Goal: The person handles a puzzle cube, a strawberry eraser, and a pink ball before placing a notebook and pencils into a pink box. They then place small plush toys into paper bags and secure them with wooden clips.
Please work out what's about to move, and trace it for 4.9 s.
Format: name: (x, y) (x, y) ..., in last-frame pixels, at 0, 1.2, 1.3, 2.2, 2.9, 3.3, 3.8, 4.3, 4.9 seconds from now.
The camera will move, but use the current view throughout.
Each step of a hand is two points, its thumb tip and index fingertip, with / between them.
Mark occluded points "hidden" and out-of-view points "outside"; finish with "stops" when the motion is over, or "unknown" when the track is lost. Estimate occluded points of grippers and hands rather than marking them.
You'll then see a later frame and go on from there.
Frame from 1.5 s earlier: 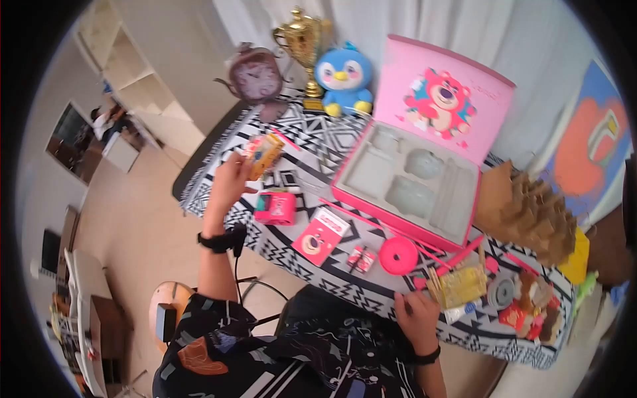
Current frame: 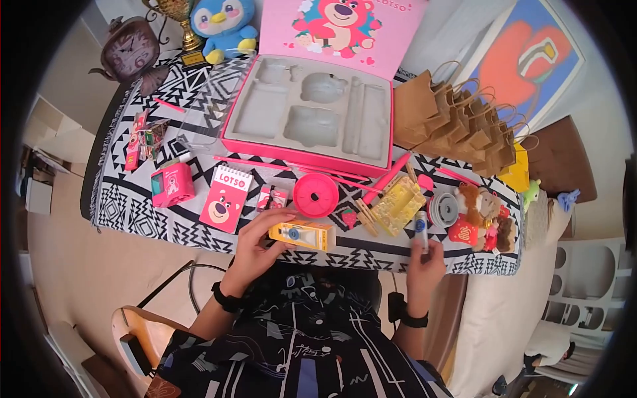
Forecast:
yellow hand cream carton: (302, 235) (317, 239) (318, 239) (320, 241) (315, 235) (214, 103) (224, 73) (233, 84) (225, 73)
silver tube with blue cap: (421, 235) (370, 245) (366, 243) hidden hidden hidden hidden hidden hidden
left hand: (296, 245)/(292, 216) (304, 251)/(304, 225) (304, 253)/(304, 226) (303, 251)/(306, 226) (288, 241)/(306, 208) (212, 130)/(199, 120) (227, 89)/(208, 90) (224, 97)/(222, 88) (221, 81)/(223, 66)
right hand: (417, 241)/(423, 246) (384, 242)/(374, 248) (374, 243)/(365, 245) (355, 241)/(353, 235) (328, 247)/(331, 223) (333, 246)/(337, 224) (331, 260)/(335, 243) (337, 263)/(332, 247) (346, 265)/(329, 251)

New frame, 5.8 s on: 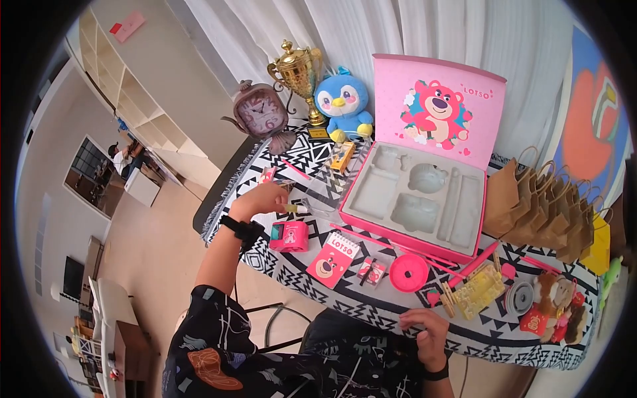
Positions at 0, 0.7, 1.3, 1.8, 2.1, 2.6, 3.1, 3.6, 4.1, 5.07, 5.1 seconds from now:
small yellow bottle with white cap: (295, 209) (401, 317) (399, 329) (442, 364) (479, 354) (481, 360) (498, 335) (462, 318) hidden hidden hidden
clear plastic box with yellow insert: (479, 292) (479, 292) (482, 292) (485, 298) (484, 305) (481, 315) (475, 321) (462, 316) (463, 317) (476, 325) (480, 324)
left hand: (283, 212)/(283, 206) (384, 316)/(392, 302) (460, 306)/(486, 279) (463, 311)/(510, 277) (462, 325)/(510, 287) (465, 327)/(495, 301) (459, 329)/(492, 306) (442, 325)/(478, 282) (445, 327)/(484, 281) (452, 337)/(467, 314) (455, 341)/(469, 314)
right hand: (421, 333)/(406, 319) (398, 324)/(406, 307) (394, 332)/(402, 323) (438, 363)/(446, 358) (491, 350)/(483, 348) (507, 352)/(490, 351) (500, 339)/(501, 326) (465, 330)/(474, 320) (467, 335)/(474, 323) (465, 349)/(497, 331) (467, 349)/(500, 333)

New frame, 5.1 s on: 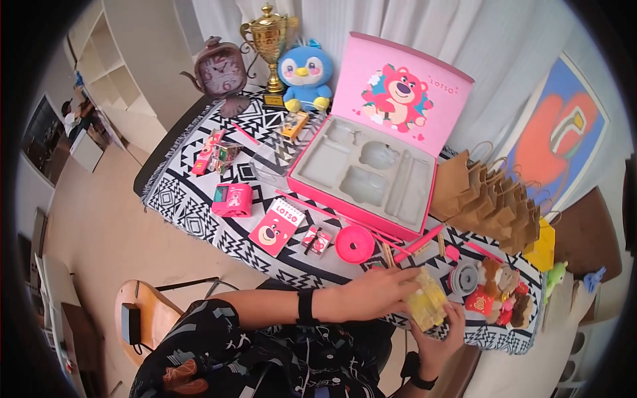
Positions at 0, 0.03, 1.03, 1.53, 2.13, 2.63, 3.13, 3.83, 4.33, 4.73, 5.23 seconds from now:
clear plastic box with yellow insert: (425, 299) (429, 299) (284, 131) (279, 164) stops
colorful folding puzzle cube: (225, 157) (225, 157) hidden hidden (223, 160) (280, 107) (423, 133) (426, 118) (423, 126) (416, 132) (418, 133)
left hand: (402, 310)/(416, 287) (406, 313)/(419, 287) (265, 154)/(289, 112) (266, 174)/(293, 149) (234, 160)/(225, 144) (284, 124)/(286, 88) (407, 112)/(411, 97) (412, 137)/(411, 101) (421, 140)/(422, 106) (415, 136)/(417, 94) (419, 134)/(422, 94)
right hand: (414, 323)/(447, 305) (417, 324)/(451, 308) (396, 308)/(427, 288) (395, 311)/(415, 291) (398, 316)/(412, 295) (442, 267)/(448, 254) (431, 149)/(457, 132) (443, 142)/(456, 126) (442, 144)/(453, 121) (428, 157)/(453, 109) (424, 156)/(447, 123)

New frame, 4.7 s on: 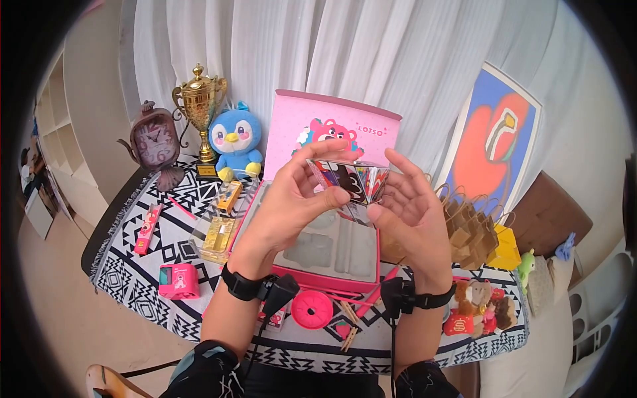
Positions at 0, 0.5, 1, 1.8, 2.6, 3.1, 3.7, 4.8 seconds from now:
colorful folding puzzle cube: (351, 185) (354, 185) (353, 178) (376, 186) (356, 178) (356, 171) (358, 174) (367, 168)
left hand: (351, 189)/(347, 145) (355, 186)/(352, 143) (340, 172)/(350, 148) (360, 210)/(367, 168) (350, 193)/(351, 148) (322, 154)/(338, 144) (329, 152)/(344, 149) (328, 158)/(327, 142)
right hand: (368, 208)/(385, 152) (364, 208)/(381, 167) (378, 189)/(381, 164) (432, 163)/(420, 150) (353, 199)/(362, 161) (363, 195)/(386, 146) (382, 177)/(386, 146) (415, 162)/(389, 171)

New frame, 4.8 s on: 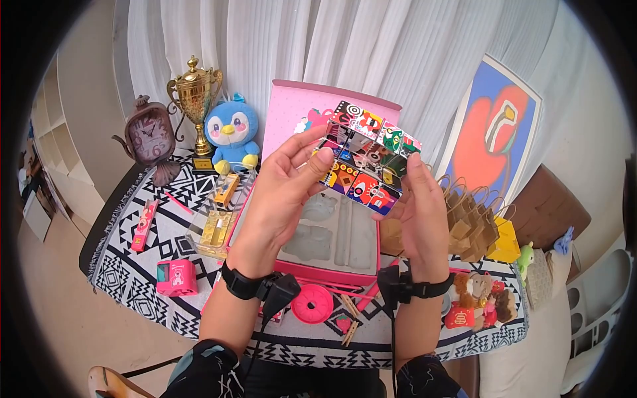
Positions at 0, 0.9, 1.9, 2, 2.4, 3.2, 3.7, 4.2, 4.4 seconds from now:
colorful folding puzzle cube: (368, 158) (359, 160) (345, 155) (344, 157) (351, 154) (361, 149) (373, 147) stops
left hand: (328, 148)/(327, 132) (324, 152)/(323, 130) (317, 140)/(324, 126) (315, 136)/(326, 123) (338, 159)/(347, 138) (334, 155)/(332, 136) (348, 167)/(336, 149) (352, 168)/(345, 142) (350, 167)/(347, 141)
right hand: (418, 152)/(390, 161) (421, 153)/(389, 156) (362, 182)/(374, 152) (359, 185)/(371, 152) (353, 190)/(373, 152) (363, 186)/(402, 157) (360, 178)/(387, 154) (379, 171)/(376, 162) (382, 169)/(380, 160)

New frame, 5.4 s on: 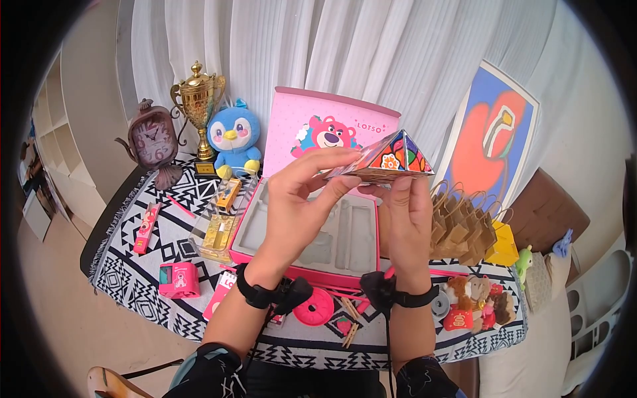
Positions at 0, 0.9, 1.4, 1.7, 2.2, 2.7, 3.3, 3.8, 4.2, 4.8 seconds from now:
colorful folding puzzle cube: (385, 161) (369, 156) (372, 157) (372, 157) (368, 153) (361, 162) (357, 174) (360, 176) (366, 177) (367, 171)
left hand: (353, 176)/(356, 152) (339, 164)/(340, 155) (340, 168)/(339, 156) (348, 172)/(344, 164) (329, 154)/(328, 141) (348, 172)/(338, 150) (328, 151)/(342, 152) (340, 166)/(351, 176) (350, 185)/(337, 152) (348, 172)/(330, 141)
right hand: (406, 173)/(383, 159) (372, 178)/(367, 164) (379, 181)/(377, 166) (374, 181)/(377, 161) (388, 177)/(380, 167) (394, 173)/(392, 160) (372, 180)/(375, 154) (373, 181)/(392, 144) (397, 176)/(403, 152) (395, 178)/(400, 147)

